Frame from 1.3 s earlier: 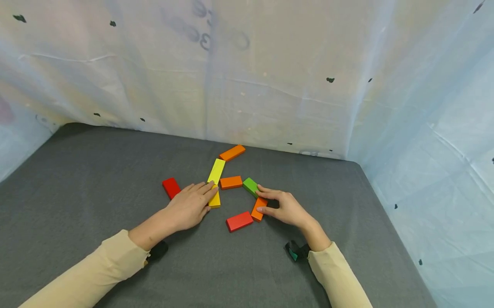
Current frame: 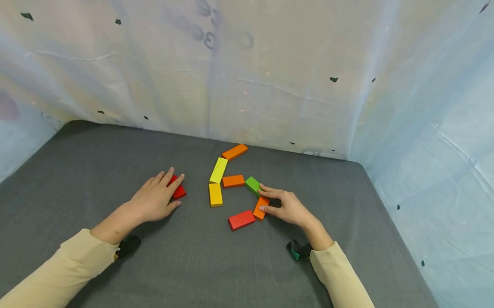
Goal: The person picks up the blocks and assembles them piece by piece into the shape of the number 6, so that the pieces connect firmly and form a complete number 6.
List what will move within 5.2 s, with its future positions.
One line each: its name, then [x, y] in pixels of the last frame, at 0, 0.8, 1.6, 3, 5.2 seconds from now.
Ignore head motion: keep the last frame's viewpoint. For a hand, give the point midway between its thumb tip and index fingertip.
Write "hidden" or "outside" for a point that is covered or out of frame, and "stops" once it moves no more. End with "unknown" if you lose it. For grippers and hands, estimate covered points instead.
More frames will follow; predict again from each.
dark red block: [178, 187] [179, 190] [191, 200] [197, 205] [219, 221]
left hand: [179, 191] [179, 193] [191, 203] [189, 209] [214, 228]

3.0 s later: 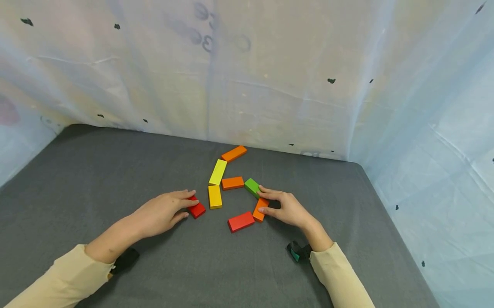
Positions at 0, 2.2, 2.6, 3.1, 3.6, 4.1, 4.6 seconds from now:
dark red block: [196, 207] [218, 223] stops
left hand: [189, 211] [214, 229] [216, 230] [217, 230] [218, 231] [214, 215] [214, 206]

